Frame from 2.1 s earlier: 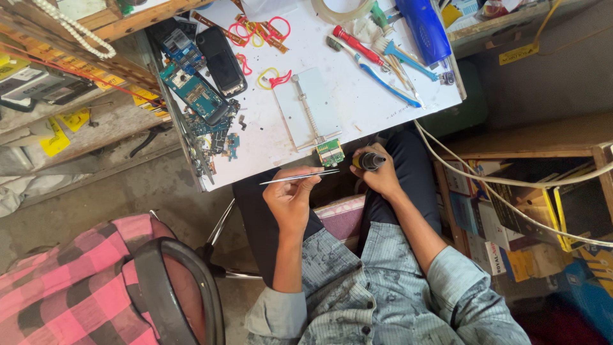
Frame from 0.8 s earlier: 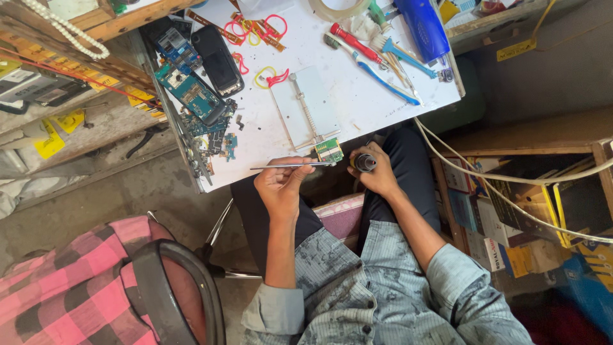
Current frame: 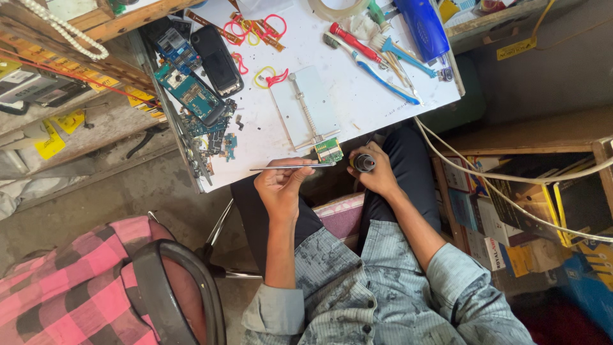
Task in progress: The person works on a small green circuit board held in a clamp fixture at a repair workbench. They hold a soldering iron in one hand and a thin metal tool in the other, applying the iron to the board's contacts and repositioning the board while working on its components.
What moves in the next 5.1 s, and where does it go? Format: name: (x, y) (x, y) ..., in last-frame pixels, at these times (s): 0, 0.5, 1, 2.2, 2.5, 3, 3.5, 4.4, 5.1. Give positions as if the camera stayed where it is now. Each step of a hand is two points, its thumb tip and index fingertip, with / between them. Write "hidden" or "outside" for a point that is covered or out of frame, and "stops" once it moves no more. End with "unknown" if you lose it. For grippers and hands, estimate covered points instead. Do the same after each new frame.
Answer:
black and yellow hot-air soldering handpiece: (363, 162) (363, 162) (363, 162) (362, 162) (358, 167) (345, 171) (341, 168) (337, 164) (336, 165)
right hand: (348, 169)/(351, 155) (348, 169)/(351, 156) (348, 169)/(350, 156) (347, 169)/(350, 156) (346, 171)/(348, 159) (348, 176)/(341, 164) (343, 170)/(333, 153) (329, 167)/(327, 149) (328, 167)/(326, 148)

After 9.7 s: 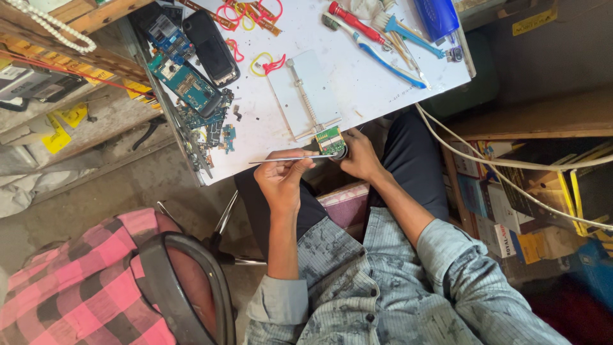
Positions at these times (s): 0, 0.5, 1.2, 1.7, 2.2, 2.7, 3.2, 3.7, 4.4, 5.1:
black and yellow hot-air soldering handpiece: (339, 151) (339, 152) (339, 151) (365, 134) (373, 128) stops
right hand: (333, 156)/(330, 136) (333, 156)/(331, 136) (332, 156)/(330, 136) (340, 137)/(350, 115) (347, 131)/(352, 116) (348, 129)/(352, 121) (347, 130)/(350, 122) stops

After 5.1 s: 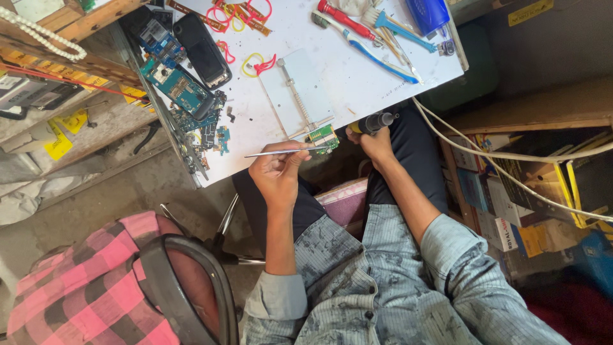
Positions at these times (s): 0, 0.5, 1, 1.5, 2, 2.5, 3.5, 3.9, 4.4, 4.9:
thin metal tweezers: (285, 151) (286, 152) (282, 153) (305, 174) (301, 173) (298, 174) (302, 170) stops
left hand: (305, 148)/(296, 143) (305, 149)/(296, 144) (301, 149)/(293, 145) (323, 164)/(316, 160) (317, 162)/(313, 160) (314, 162)/(310, 160) (320, 158)/(314, 155) stops

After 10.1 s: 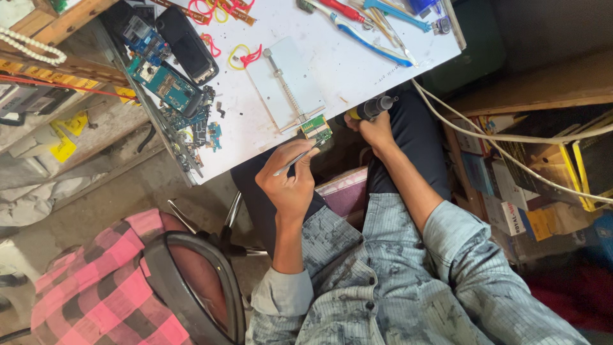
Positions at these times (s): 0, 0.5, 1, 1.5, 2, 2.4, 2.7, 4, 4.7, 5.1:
thin metal tweezers: (297, 158) (296, 160) (301, 163) (301, 162) (300, 162) (299, 163) (300, 162) (296, 164) (291, 166) (276, 162)
left hand: (312, 145)/(306, 142) (310, 146)/(305, 144) (316, 149)/(311, 148) (314, 150)/(310, 148) (314, 150)/(309, 147) (313, 150)/(309, 148) (313, 150)/(309, 148) (310, 153)/(305, 151) (305, 154)/(301, 153) (294, 156)/(284, 152)

